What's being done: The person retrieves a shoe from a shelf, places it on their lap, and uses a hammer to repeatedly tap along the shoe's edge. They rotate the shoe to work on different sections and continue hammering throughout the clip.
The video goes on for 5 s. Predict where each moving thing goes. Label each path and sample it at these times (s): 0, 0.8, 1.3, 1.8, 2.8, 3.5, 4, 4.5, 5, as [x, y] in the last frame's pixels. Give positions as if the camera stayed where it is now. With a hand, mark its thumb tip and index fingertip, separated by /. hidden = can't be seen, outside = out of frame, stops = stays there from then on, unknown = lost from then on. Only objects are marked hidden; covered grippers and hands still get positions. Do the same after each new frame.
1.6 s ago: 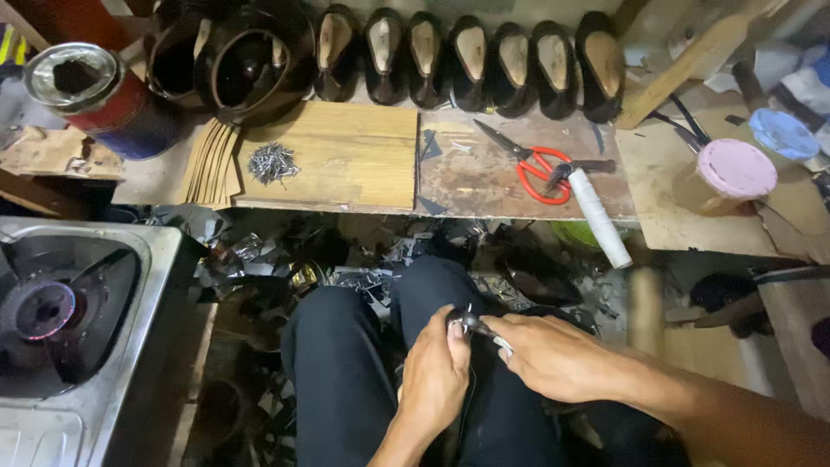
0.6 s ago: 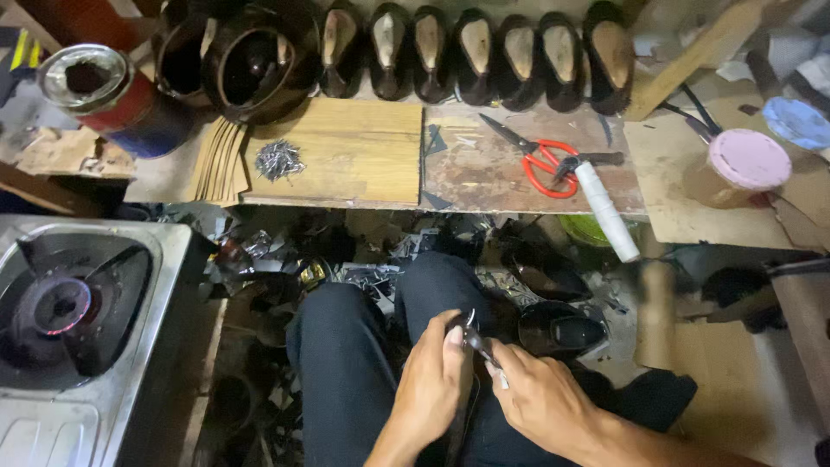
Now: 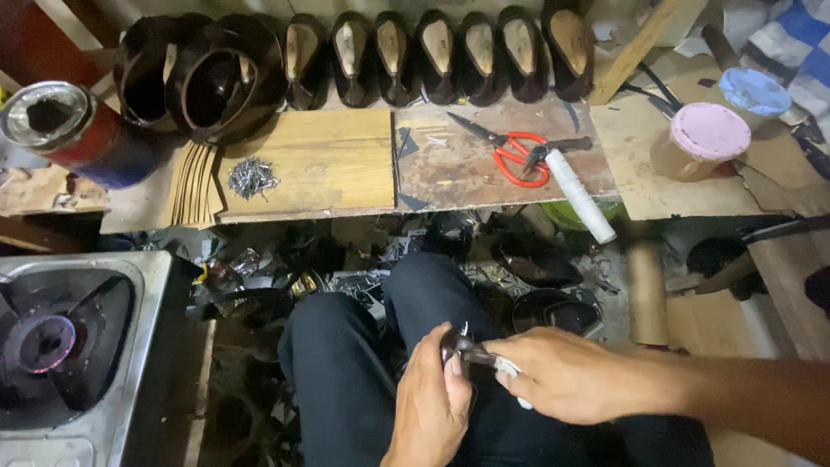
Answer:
dark brown shoe on a last: [447, 376] [415, 395] [414, 379] [409, 369] [405, 362] [407, 363] [410, 356] [410, 357] [413, 364]
hammer with white wrapped handle: [571, 185] [571, 185] [557, 165] [437, 300] [482, 311] [473, 329] [471, 333] [432, 330] [450, 321]
lasting pliers with white wrapped handles: [498, 363] [467, 412] hidden hidden hidden hidden hidden hidden hidden
left hand: [456, 360]/[444, 324] [383, 332]/[389, 317] [383, 328]/[381, 306] [391, 319]/[382, 289] [337, 295]/[389, 280] [339, 289]/[391, 275] stops
right hand: [503, 378]/[510, 379] [468, 429]/[459, 401] [547, 184]/[557, 150] [433, 323]/[449, 316] [515, 316]/[490, 314] [451, 349]/[440, 337] [461, 343]/[442, 335] [445, 346]/[438, 314] [439, 349]/[429, 313]

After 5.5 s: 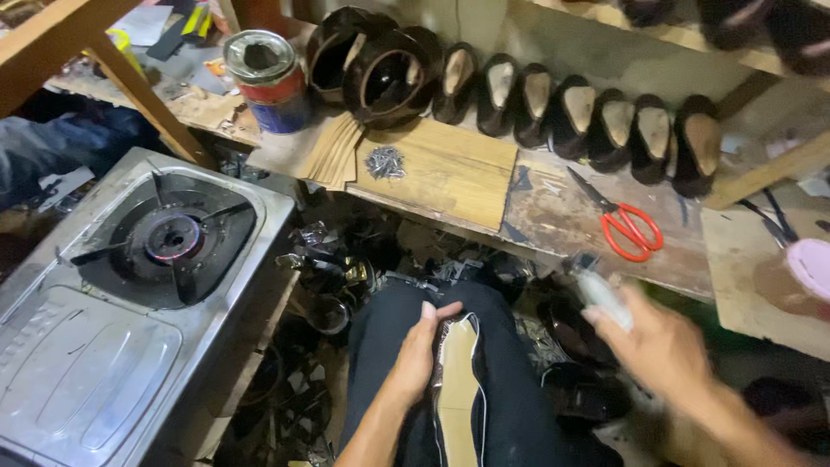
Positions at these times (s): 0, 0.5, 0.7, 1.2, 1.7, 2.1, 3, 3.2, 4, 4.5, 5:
dark brown shoe on a last: [456, 392] [456, 401] [459, 401] [471, 413] [509, 433] [518, 440] [459, 361] [448, 369] [466, 385] [455, 389] [457, 393]
hammer with white wrapped handle: [607, 302] [703, 278] stops
lasting pliers with white wrapped handles: hidden hidden hidden [565, 430] [567, 455] [580, 435] [492, 358] [471, 376] [521, 404] [485, 405] [517, 439]
left hand: [430, 302]/[463, 304] [460, 337]/[453, 330] [470, 360]/[466, 322] [481, 392]/[472, 350] [521, 441]/[517, 389] [528, 451]/[524, 395] [435, 355]/[432, 307] [423, 351]/[435, 313] [479, 406]/[472, 351] [442, 380]/[449, 339] [459, 417]/[455, 368]
right hand: [599, 321]/[621, 280] [642, 303]/[644, 272] [497, 458]/[488, 438] [569, 456]/[526, 423] outside [608, 465]/[573, 439] [514, 370]/[494, 322] [486, 389]/[473, 335] [559, 432]/[511, 384] [494, 412]/[473, 357] [539, 460]/[516, 462]

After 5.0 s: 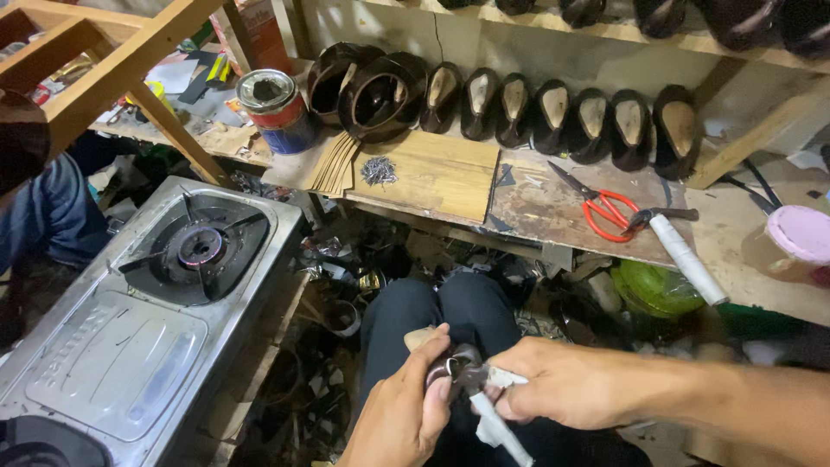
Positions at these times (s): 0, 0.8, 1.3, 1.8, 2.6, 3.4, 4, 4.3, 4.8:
dark brown shoe on a last: [441, 363] [436, 351] [443, 352] [441, 358] [440, 362] [442, 362] [430, 363] [418, 382] [419, 373]
lasting pliers with white wrapped handles: [490, 396] [475, 361] [480, 361] [470, 393] [469, 381] [465, 390] [467, 422] [450, 365] [440, 350]
left hand: [441, 383]/[440, 342] [415, 349]/[426, 310] [427, 348]/[437, 307] [419, 361]/[425, 323] [425, 365]/[428, 320] [420, 374]/[427, 322] [406, 375]/[410, 338] [413, 385]/[412, 353] [413, 379]/[409, 344]
right hand: [508, 411]/[491, 417] [484, 375]/[453, 328] [501, 374]/[472, 324] [475, 412]/[455, 392] [475, 391]/[455, 340] [466, 401]/[451, 347] [467, 422]/[455, 427] [436, 383]/[432, 331] [445, 365]/[433, 326]

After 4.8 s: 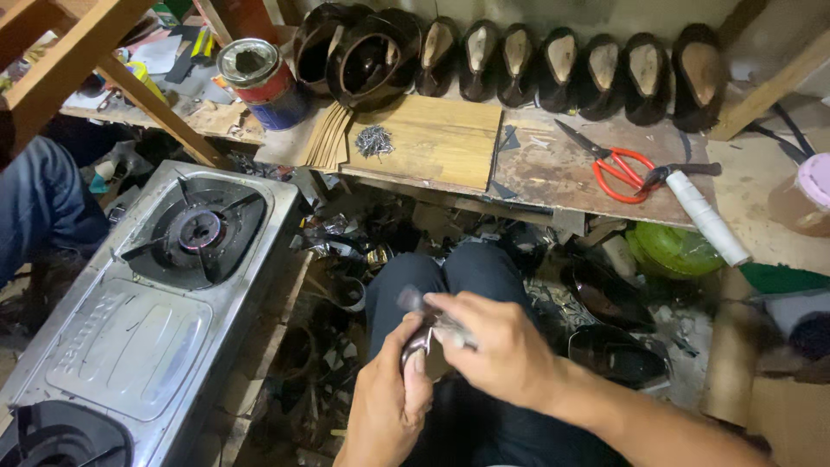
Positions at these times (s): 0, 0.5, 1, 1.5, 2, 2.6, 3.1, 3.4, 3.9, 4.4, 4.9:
dark brown shoe on a last: [424, 348] [444, 345] [434, 337] [441, 338] [441, 337] [439, 342] [439, 348] [444, 352] [438, 356] [438, 353] [444, 342]
lasting pliers with white wrapped handles: [444, 324] [490, 401] [482, 363] [476, 375] [467, 386] [460, 409] [457, 415] [472, 433] [468, 441] [467, 435] [475, 445]
left hand: [418, 354]/[413, 319] [438, 377]/[430, 331] [431, 367]/[429, 310] [427, 355]/[425, 320] [421, 356]/[421, 330] [420, 367]/[417, 339] [417, 380]/[416, 363] [427, 398]/[423, 369] [416, 392]/[412, 376] [417, 396]/[414, 385] [420, 382]/[418, 364]
right hand: [449, 339]/[435, 299] [501, 415]/[490, 415] [500, 380]/[467, 330] [506, 400]/[467, 342] [478, 408]/[456, 345] [468, 422]/[453, 362] [465, 428]/[457, 372] [473, 452]/[460, 403] [466, 456]/[460, 446] [469, 450]/[454, 425] [479, 462]/[461, 462]

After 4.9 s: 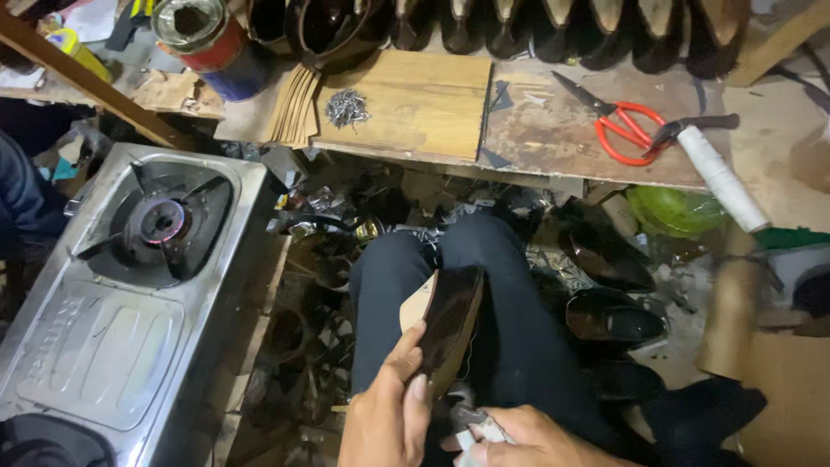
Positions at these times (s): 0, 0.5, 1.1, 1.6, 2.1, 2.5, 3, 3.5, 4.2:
dark brown shoe on a last: [440, 331] [442, 333] [438, 328] [424, 325] [413, 393] [452, 337] [461, 335] [459, 325] [461, 323]
hammer with white wrapped handle: [712, 169] [712, 169] [712, 169] [712, 169] [712, 169] [707, 153] [704, 333] [515, 306] [698, 262]
lasting pliers with white wrapped handles: [477, 431] [486, 424] [464, 410] [448, 394] [481, 420] hidden hidden hidden hidden
left hand: [415, 377]/[413, 357] [430, 397]/[426, 371] [416, 383]/[410, 360] [374, 362]/[386, 351] [371, 358]/[384, 356] [443, 256]/[445, 253] [470, 255]/[476, 259] [438, 231]/[472, 253] [441, 228]/[475, 257]
right hand: [482, 449]/[463, 448] [481, 434]/[460, 398] [463, 423]/[451, 399] [446, 405]/[450, 397] [492, 416]/[480, 386] [688, 174]/[714, 139] [654, 335]/[644, 308] [533, 332]/[530, 306] [618, 290]/[622, 247]

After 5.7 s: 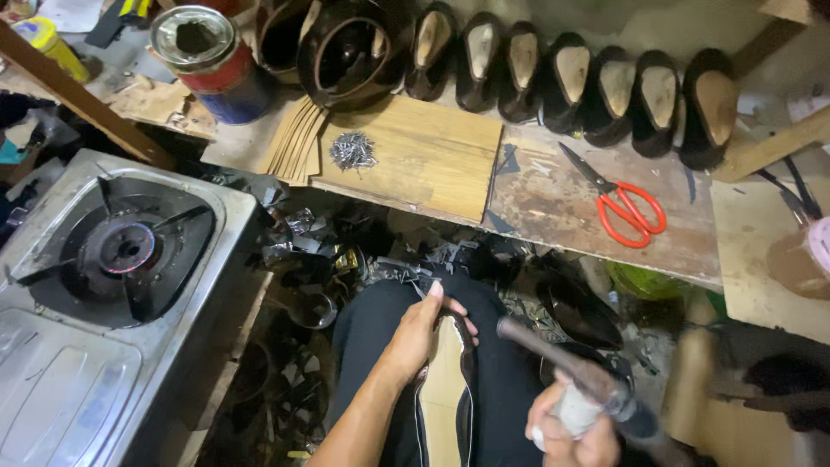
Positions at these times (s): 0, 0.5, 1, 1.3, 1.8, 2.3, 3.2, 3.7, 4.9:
dark brown shoe on a last: [444, 392] [444, 395] [442, 392] [444, 389] [442, 397] [428, 395] [460, 383] [426, 393] [461, 438]
hammer with white wrapped handle: [580, 396] [526, 372] [521, 356] [503, 342] [684, 251] [687, 270] stops
left hand: [433, 286]/[462, 316] [431, 281]/[462, 311] [428, 285]/[459, 314] [422, 276]/[464, 297] [415, 317]/[465, 337] [398, 319]/[437, 325] [391, 328]/[436, 303] [358, 315]/[401, 307] [453, 435]/[450, 357]
right hand: [527, 398]/[526, 371] [537, 404]/[547, 374] [518, 388]/[525, 352] [508, 368]/[510, 325] [672, 266]/[687, 232] [653, 324]/[662, 304] [493, 395]/[493, 374] [486, 433]/[484, 415] [474, 425]/[471, 367]

